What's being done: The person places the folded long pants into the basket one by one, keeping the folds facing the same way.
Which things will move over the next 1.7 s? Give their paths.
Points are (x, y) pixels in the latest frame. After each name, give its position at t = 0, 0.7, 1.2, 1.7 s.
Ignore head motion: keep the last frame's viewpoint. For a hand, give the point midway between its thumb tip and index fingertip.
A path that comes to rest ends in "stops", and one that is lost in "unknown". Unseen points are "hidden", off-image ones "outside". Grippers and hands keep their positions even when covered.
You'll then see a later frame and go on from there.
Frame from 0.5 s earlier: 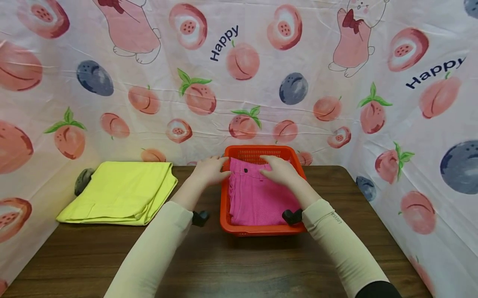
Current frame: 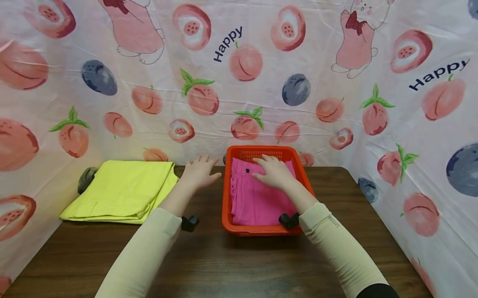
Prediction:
left hand: (212, 165) (190, 167) (170, 172) (151, 174)
right hand: (243, 166) (229, 171) (213, 173) (196, 176)

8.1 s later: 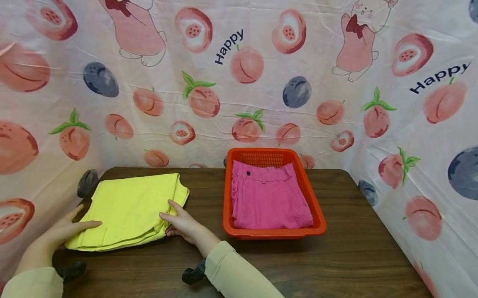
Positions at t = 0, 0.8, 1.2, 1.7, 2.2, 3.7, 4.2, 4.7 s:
folded yellow pants: (131, 209) (132, 211) (133, 211) (132, 210) (135, 208) (149, 195) (162, 187) (177, 182)
right hand: (157, 205) (151, 211) (152, 214) (152, 215) (154, 211) (169, 198) (183, 188) (198, 184)

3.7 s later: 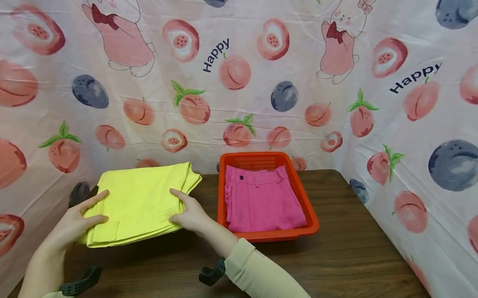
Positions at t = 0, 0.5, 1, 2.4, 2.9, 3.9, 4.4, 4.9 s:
folded yellow pants: (141, 203) (154, 194) (169, 189) (222, 175) (236, 175) (248, 174) (253, 163) (255, 162)
left hand: (104, 200) (118, 194) (132, 191) (180, 180) (196, 178) (202, 176) (183, 169) (192, 175)
right hand: (162, 205) (175, 195) (190, 190) (242, 182) (259, 182) (270, 177) (277, 173) (273, 174)

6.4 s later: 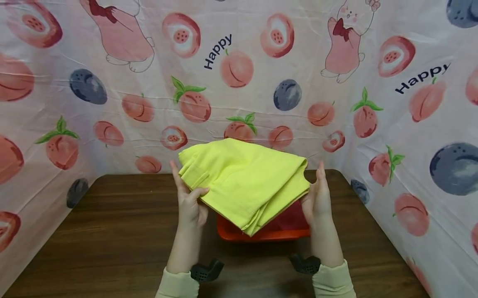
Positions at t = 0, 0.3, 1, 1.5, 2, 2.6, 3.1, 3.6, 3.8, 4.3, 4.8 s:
folded yellow pants: (245, 180) (250, 191) (255, 195) (262, 190) (260, 199) (258, 194) (261, 179) (261, 181) (259, 181) (260, 183) (259, 187)
left hand: (182, 173) (184, 175) (184, 170) (209, 176) (211, 182) (200, 172) (189, 171) (200, 171) (205, 171) (209, 175) (206, 175)
right hand: (311, 165) (300, 170) (286, 182) (292, 179) (291, 178) (287, 180) (292, 173) (282, 176) (280, 177) (295, 175) (326, 167)

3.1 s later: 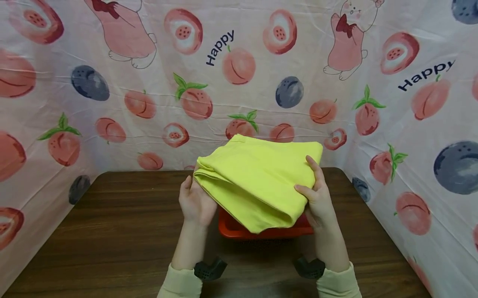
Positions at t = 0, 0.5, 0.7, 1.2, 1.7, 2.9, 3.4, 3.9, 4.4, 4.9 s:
folded yellow pants: (261, 175) (261, 177) (259, 177) (260, 179) (259, 183) (273, 198) (271, 191) (270, 186) stops
left hand: (190, 166) (201, 166) (206, 167) (210, 170) (207, 171) (208, 171) (213, 172) (226, 167) (230, 170) (228, 172)
right hand: (292, 170) (282, 172) (280, 173) (295, 171) (327, 164) (303, 176) (301, 173) (294, 168) (290, 168) (284, 171)

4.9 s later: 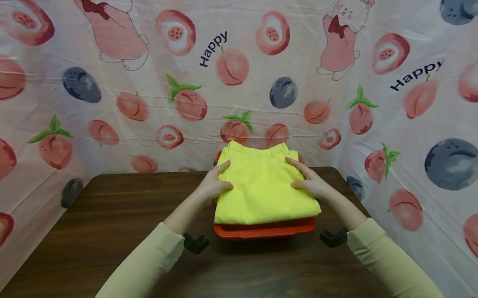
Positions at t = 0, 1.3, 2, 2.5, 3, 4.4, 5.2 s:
folded yellow pants: (263, 185) (261, 193) stops
left hand: (223, 173) (223, 180) (232, 180) (240, 193) (238, 200) (236, 199) (238, 169)
right hand: (279, 171) (275, 179) (271, 186) (265, 197) (265, 202) (269, 200) (262, 166)

